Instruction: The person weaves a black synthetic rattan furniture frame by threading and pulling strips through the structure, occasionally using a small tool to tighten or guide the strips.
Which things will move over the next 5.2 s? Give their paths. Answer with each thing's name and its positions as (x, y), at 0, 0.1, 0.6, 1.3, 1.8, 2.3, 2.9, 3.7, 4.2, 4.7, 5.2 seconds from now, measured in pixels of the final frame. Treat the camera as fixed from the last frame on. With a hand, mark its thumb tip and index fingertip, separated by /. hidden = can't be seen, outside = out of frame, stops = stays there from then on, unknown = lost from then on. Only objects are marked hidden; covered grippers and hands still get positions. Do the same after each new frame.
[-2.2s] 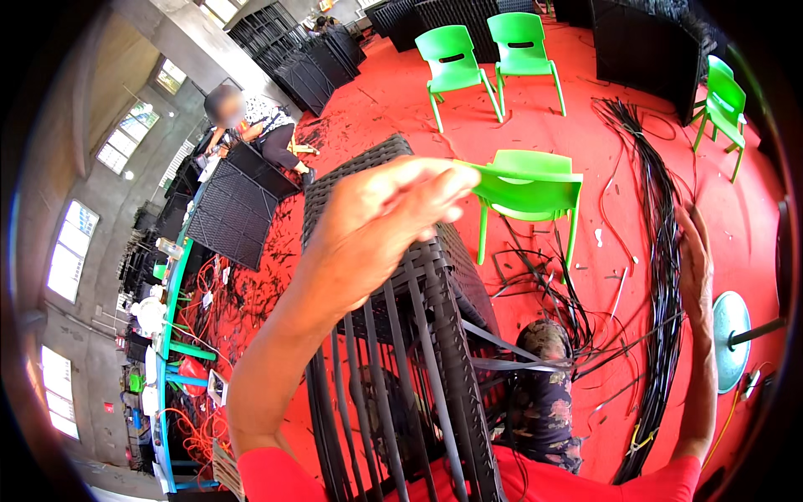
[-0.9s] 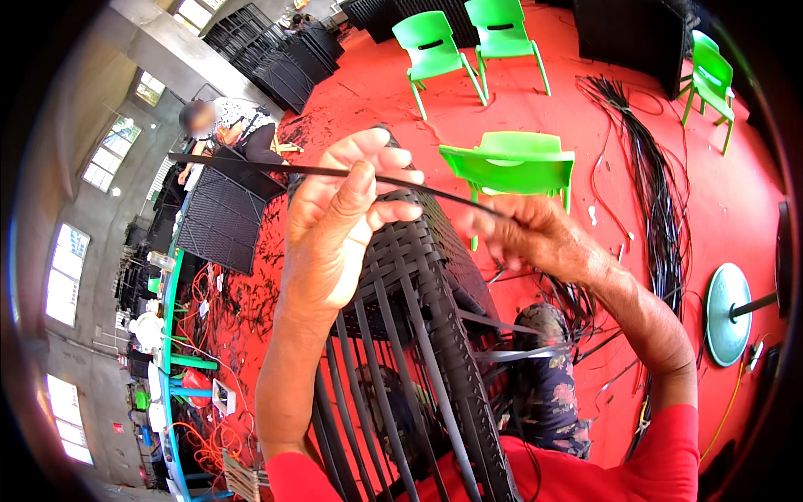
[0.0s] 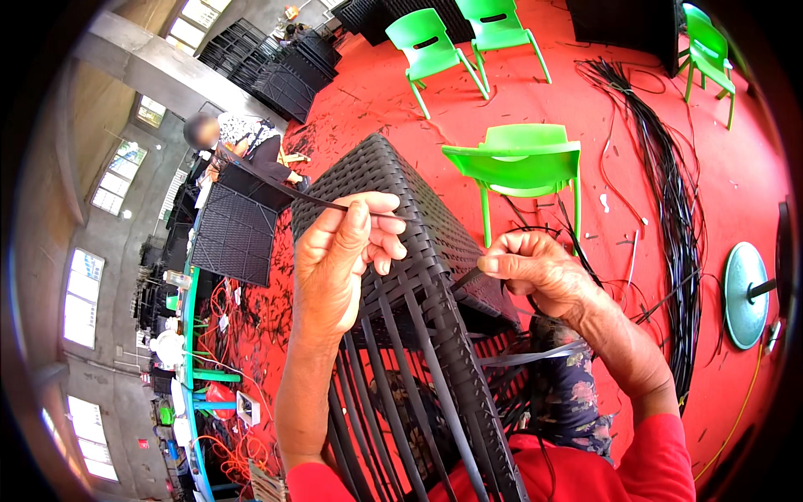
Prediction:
black woven rattan furniture frame: (404, 307) (404, 307) (404, 307) (395, 323) (398, 336) (400, 346) (411, 352) (412, 335) (414, 336) (417, 337) (417, 343)
long black rattan strip: (408, 220) (407, 212) (463, 192) (466, 287) (457, 296) (477, 187) (457, 270) (465, 268) (469, 259) (476, 256) (479, 266)
left hand: (358, 208)/(388, 203) (366, 211)/(394, 203) (433, 271)/(441, 257) (396, 313)/(403, 298) (411, 296)/(416, 281) (390, 290)/(374, 227) (393, 310)/(383, 291) (423, 319)/(402, 299) (416, 308)/(413, 286) (422, 305)/(424, 286) (426, 303)/(422, 291)
right hand: (485, 263)/(493, 265) (478, 254)/(488, 261) (419, 243)/(417, 227) (563, 223)/(542, 237) (650, 170)/(575, 203) (556, 234)/(520, 215) (535, 263)/(508, 237) (522, 249)/(528, 250) (502, 234)/(519, 231) (512, 222)/(534, 216) (506, 247)/(518, 245)

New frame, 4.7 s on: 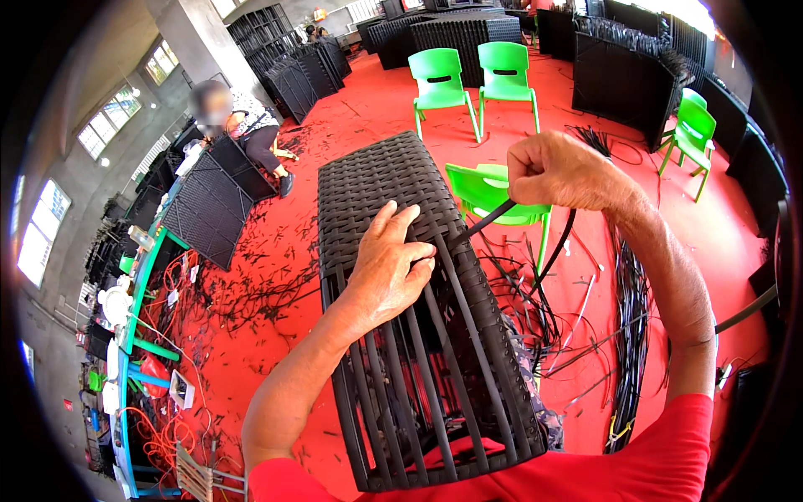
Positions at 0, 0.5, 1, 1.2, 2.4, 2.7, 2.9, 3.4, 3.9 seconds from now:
long black rattan strip: (483, 222) (480, 236) (470, 237) (440, 233) (349, 277) (380, 283) (381, 276) (381, 273) (357, 280)
left hand: (426, 264)/(429, 251) (431, 262)/(429, 253) (431, 232)/(428, 238) (400, 223)/(397, 229) (325, 277)/(331, 284) (363, 300)/(360, 283) (372, 295)/(372, 276) (360, 262)/(359, 267) (317, 285)/(328, 289)
right hand: (518, 194)/(532, 194) (503, 223)/(510, 227) (496, 225)/(496, 225) (464, 213)/(459, 207) (369, 275)/(376, 267) (393, 276)/(414, 274) (394, 270)/(412, 268) (392, 270)/(402, 263) (353, 237)/(354, 233)

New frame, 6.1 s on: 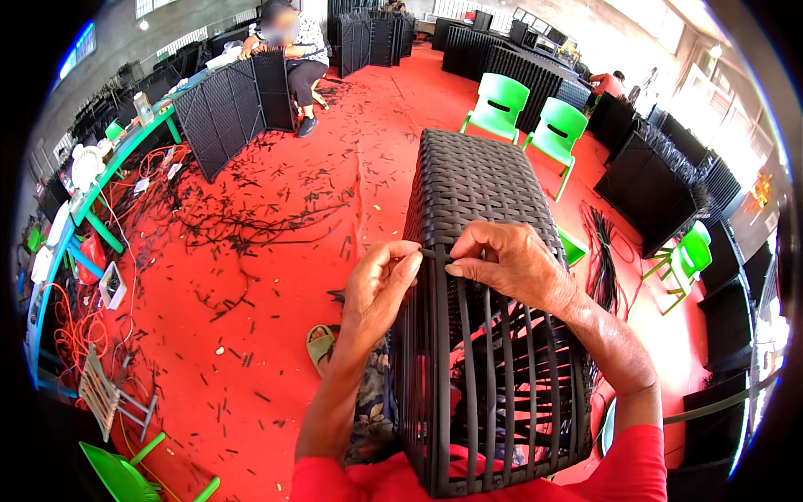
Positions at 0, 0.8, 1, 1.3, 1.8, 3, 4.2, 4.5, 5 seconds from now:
black woven rattan furniture frame: (483, 301) (451, 286) (446, 284) (448, 282) (438, 289) (457, 304) (458, 311) (464, 312) (466, 313)
long black rattan strip: (433, 255) (423, 273) (415, 271) (451, 271) (438, 287) (448, 292) (426, 319) (438, 313) (428, 324)
left hand: (420, 259)/(419, 255) (402, 272)/(407, 285) (401, 273)/(412, 279) (444, 296)/(455, 280) (415, 291)/(417, 300) (447, 307)/(457, 290) (422, 321)/(442, 319) (439, 321)/(457, 305) (429, 325)/(426, 334)
right hand: (461, 267)/(466, 261) (442, 253)/(436, 243) (432, 259)/(429, 254) (444, 254)/(459, 248) (432, 256)/(429, 247) (445, 280)/(449, 278) (419, 303)/(422, 296) (436, 292)/(438, 285) (429, 298)/(428, 292)

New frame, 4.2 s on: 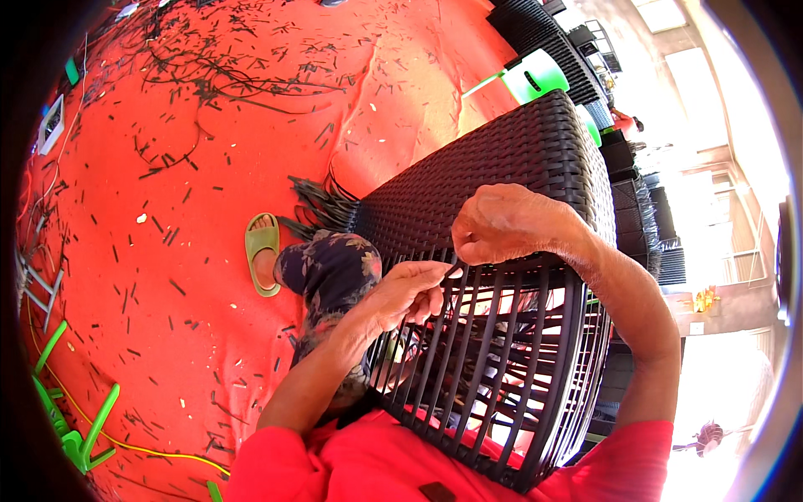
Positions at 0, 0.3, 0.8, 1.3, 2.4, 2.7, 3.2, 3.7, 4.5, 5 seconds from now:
black woven rattan furniture frame: (496, 276) (495, 278) (492, 277) (490, 275) (492, 274) (497, 280) (556, 299) (546, 280) (493, 277) (533, 281)
long black rattan strip: (453, 269) (464, 265) (442, 272) (429, 264) (447, 269) (459, 268) (388, 263) (255, 249) (365, 283) (261, 215)
left hand: (439, 267)/(456, 270) (461, 275)/(472, 260) (435, 270)/(428, 279) (415, 253)/(423, 266) (429, 268)/(430, 264) (431, 278)/(434, 262) (388, 249)/(384, 257) (129, 241)/(127, 248) (348, 279)/(361, 259) (211, 200)/(224, 172)
right hand: (472, 255)/(468, 244) (484, 246)/(485, 239) (468, 248)/(462, 238) (448, 266)/(444, 259) (469, 237)/(460, 217) (553, 263)/(554, 235) (583, 345)/(596, 319) (598, 329)/(607, 300) (566, 311)/(566, 303) (593, 275)/(601, 266)

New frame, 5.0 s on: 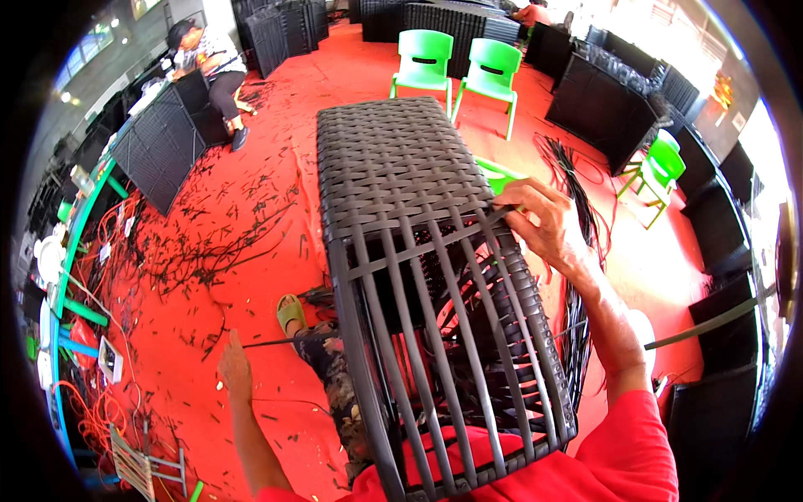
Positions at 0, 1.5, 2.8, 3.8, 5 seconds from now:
black woven rattan furniture frame: (433, 276) (436, 270) (468, 252) (461, 258) (445, 262)
long black rattan strip: (276, 341) (469, 218) (460, 234) (438, 220) (420, 226)
left hand: (238, 352)/(235, 331) (465, 231)/(463, 209) (466, 226)/(458, 214) (445, 203)/(428, 212) (417, 220)/(425, 197)
right hand: (508, 214)/(502, 201) (487, 217)/(470, 202) (462, 237)/(439, 248) (446, 262)/(449, 241) (417, 246)/(424, 229)

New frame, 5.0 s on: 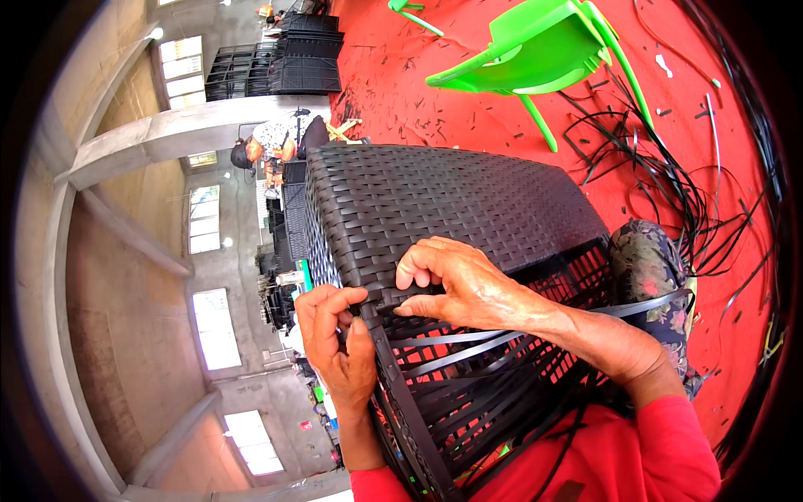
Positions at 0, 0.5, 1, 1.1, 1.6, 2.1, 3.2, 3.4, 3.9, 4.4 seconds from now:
black woven rattan furniture frame: (452, 301) (439, 313) (442, 303) (443, 302) (444, 302) (445, 300) (448, 297) (450, 297) (454, 285) (442, 310)
long black rattan strip: (383, 309) (363, 333) (369, 334) (370, 333) (365, 335) (367, 330) (364, 321) hidden hidden hidden
left hand: (360, 324)/(356, 295) (345, 343)/(340, 328) (361, 352)/(350, 334) (364, 352)/(352, 333) (361, 349)/(352, 333) (360, 346)/(351, 325) (347, 342)/(341, 322) (301, 348)/(297, 329) (286, 328)/(285, 309) (289, 338)/(285, 316)
right hand: (405, 313)/(411, 283) (385, 336)/(383, 315) (389, 335)/(387, 319) (389, 335)/(388, 318) (388, 337)/(386, 319) (390, 333)/(375, 313) (396, 329)/(380, 313) (399, 356)/(386, 332) (734, 368)/(735, 366) (781, 273)/(777, 273)

